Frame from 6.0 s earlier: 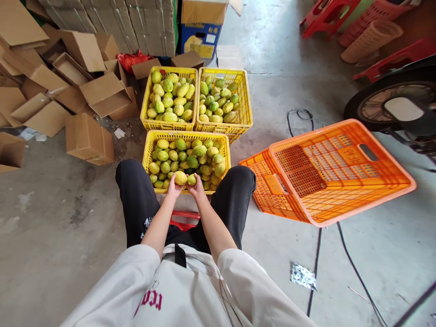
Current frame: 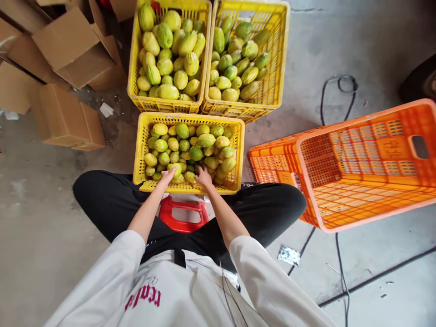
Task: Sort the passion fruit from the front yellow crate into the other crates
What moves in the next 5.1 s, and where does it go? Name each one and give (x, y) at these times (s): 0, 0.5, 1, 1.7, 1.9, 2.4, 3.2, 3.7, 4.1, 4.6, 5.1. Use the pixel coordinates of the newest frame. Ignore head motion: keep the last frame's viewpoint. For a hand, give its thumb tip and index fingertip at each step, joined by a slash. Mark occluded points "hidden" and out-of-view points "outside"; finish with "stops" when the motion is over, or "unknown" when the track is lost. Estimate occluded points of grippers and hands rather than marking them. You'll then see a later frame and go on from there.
large yellow passion fruit with a green side: (175, 170) hidden hidden (174, 179) (175, 189) (171, 195) (171, 200) (167, 195) (173, 197) (168, 194) (168, 196)
dark green passion fruit: hidden hidden (200, 169) (203, 173) (206, 187) (213, 197) (213, 193) (201, 190) (211, 196) (205, 196) (209, 195)
right hand: (197, 175)/(197, 167) (199, 170)/(196, 168) (197, 178)/(197, 168) (209, 165)/(204, 165) (218, 191)/(213, 179) (212, 187)/(213, 187) (216, 186)/(214, 182) (209, 186)/(204, 178) (215, 186)/(210, 186) (207, 184)/(206, 186) (215, 183)/(209, 181)

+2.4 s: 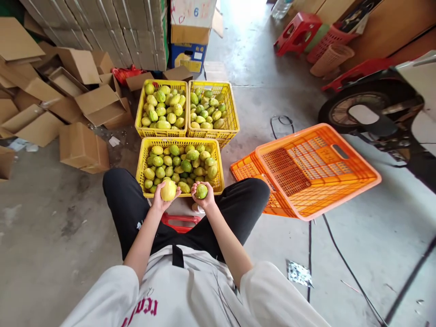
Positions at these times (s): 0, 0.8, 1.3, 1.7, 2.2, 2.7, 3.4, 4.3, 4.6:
dark green passion fruit: (202, 191) (201, 186) (192, 184) (200, 188) (196, 190) (198, 187) (194, 180) (193, 182) (198, 186)
right hand: (200, 182)/(201, 183) (202, 180)/(201, 177) (198, 180)/(193, 175) (201, 178)/(198, 179) (196, 180)/(195, 182) (201, 177)/(197, 176) (201, 178)/(198, 172) (199, 175)/(194, 175) (200, 177)/(198, 176)

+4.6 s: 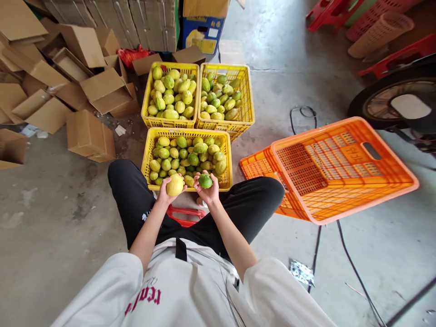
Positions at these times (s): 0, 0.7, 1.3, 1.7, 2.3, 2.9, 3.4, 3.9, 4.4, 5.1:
right hand: (208, 172)/(205, 172) (211, 171)/(206, 171) (207, 175)/(206, 175) (207, 176)/(204, 175) (205, 175)/(204, 173) (206, 177)/(202, 174) (206, 176)/(204, 175) (201, 178)/(201, 180) (204, 173)/(200, 171) (205, 178)/(204, 176)

